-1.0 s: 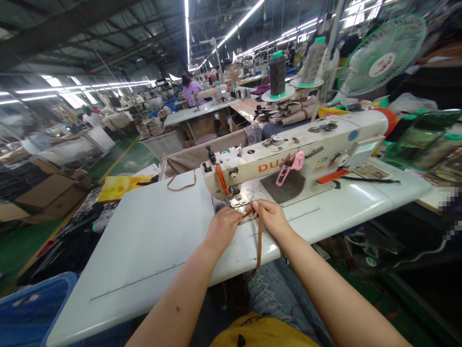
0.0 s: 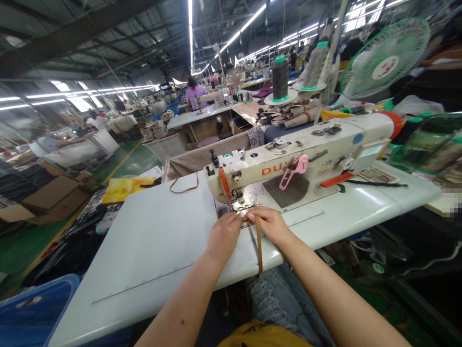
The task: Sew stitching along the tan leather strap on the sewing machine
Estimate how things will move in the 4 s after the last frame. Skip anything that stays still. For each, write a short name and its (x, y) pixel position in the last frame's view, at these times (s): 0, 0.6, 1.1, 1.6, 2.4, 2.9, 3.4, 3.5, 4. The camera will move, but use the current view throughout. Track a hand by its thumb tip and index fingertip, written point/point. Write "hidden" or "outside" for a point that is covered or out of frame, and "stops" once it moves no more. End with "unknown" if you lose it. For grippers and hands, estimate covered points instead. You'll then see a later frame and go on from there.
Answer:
tan leather strap: (259, 243) (255, 246) (254, 248) (251, 252) (247, 253) (244, 258) (247, 260) (249, 259) (249, 265)
left hand: (242, 222)/(243, 222) (241, 223)/(242, 226) (240, 223)/(242, 224) (230, 228)/(239, 219) (247, 256)/(253, 253) unknown
right hand: (247, 215)/(243, 220) (243, 221)/(241, 224) (243, 222)/(241, 224) (239, 229)/(235, 228) (236, 233)/(234, 227) (236, 234)/(238, 230) (236, 233)/(238, 231) (237, 232)/(235, 229) (236, 231)/(233, 226)

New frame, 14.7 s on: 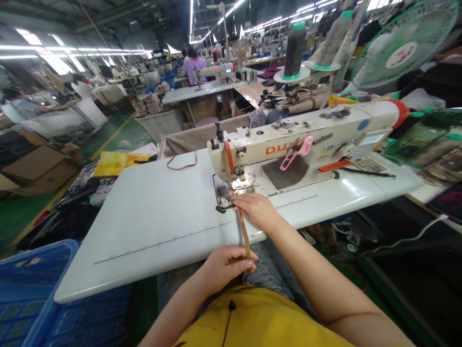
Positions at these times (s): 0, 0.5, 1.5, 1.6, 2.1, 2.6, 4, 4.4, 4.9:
tan leather strap: (245, 237) (247, 234) (251, 233) (251, 232) (250, 228) (249, 226) (246, 223) (248, 224) (252, 227)
left hand: (254, 263)/(257, 262) (256, 262)/(257, 261) (235, 204)/(233, 195) (236, 203)/(234, 196) (234, 201)/(232, 197) (236, 202)/(235, 197) (233, 203)/(233, 197) (236, 205)/(235, 197) (237, 200)/(238, 199)
right hand: (234, 207)/(233, 203) (235, 207)/(232, 202) (239, 202)/(237, 200) (238, 203)/(238, 200) (242, 200)/(238, 199) (242, 199)/(240, 194) (240, 204)/(239, 203) (240, 204)/(239, 202) (244, 202)/(240, 204)

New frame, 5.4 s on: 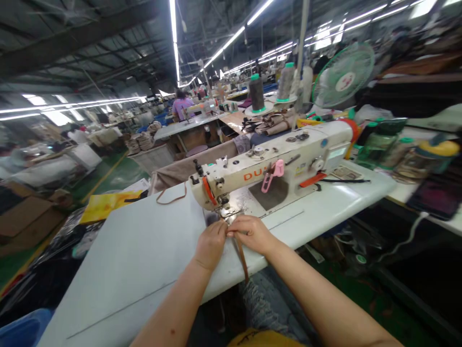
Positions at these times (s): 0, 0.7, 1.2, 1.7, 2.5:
tan leather strap: (242, 257) (236, 262) (234, 263) stops

